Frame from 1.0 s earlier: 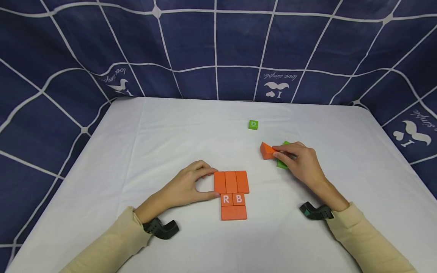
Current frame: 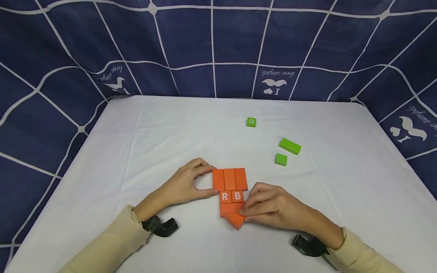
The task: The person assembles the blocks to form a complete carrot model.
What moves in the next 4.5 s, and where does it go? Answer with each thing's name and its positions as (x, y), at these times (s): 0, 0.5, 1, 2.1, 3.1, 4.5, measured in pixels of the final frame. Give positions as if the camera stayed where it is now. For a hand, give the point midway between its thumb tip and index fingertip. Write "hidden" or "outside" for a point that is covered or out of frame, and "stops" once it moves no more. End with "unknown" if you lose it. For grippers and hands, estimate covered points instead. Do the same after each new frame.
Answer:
long green rectangular block: (290, 146) (290, 146) (290, 146) (290, 146) (289, 145) (231, 159)
right hand: (242, 223) (237, 224) (234, 228) (249, 197) (297, 148) (235, 160)

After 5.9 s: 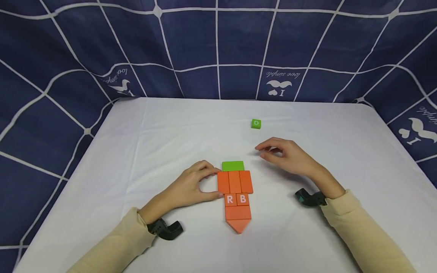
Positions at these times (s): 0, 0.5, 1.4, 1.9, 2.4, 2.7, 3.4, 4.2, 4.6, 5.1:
small plain green square block: (287, 161) (287, 161) (286, 161) (281, 156) (266, 168) (266, 167) (257, 152) (246, 155) stops
right hand: (259, 154) (285, 160) (288, 163) (281, 159) (267, 172) (265, 170) (255, 152) (246, 156) stops

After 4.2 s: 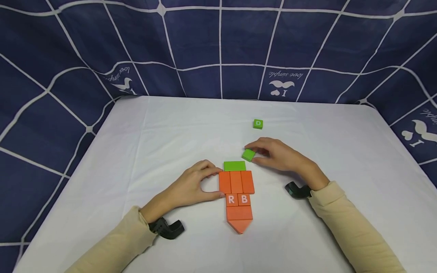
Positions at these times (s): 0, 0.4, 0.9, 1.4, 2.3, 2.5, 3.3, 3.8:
green letter D block: (258, 124) (258, 124) (258, 124) (258, 124) (257, 124) (254, 125) (223, 147) (221, 156)
right hand: (248, 156) (246, 158) (247, 158) (256, 133) (260, 124) (255, 126) (224, 147) (221, 156)

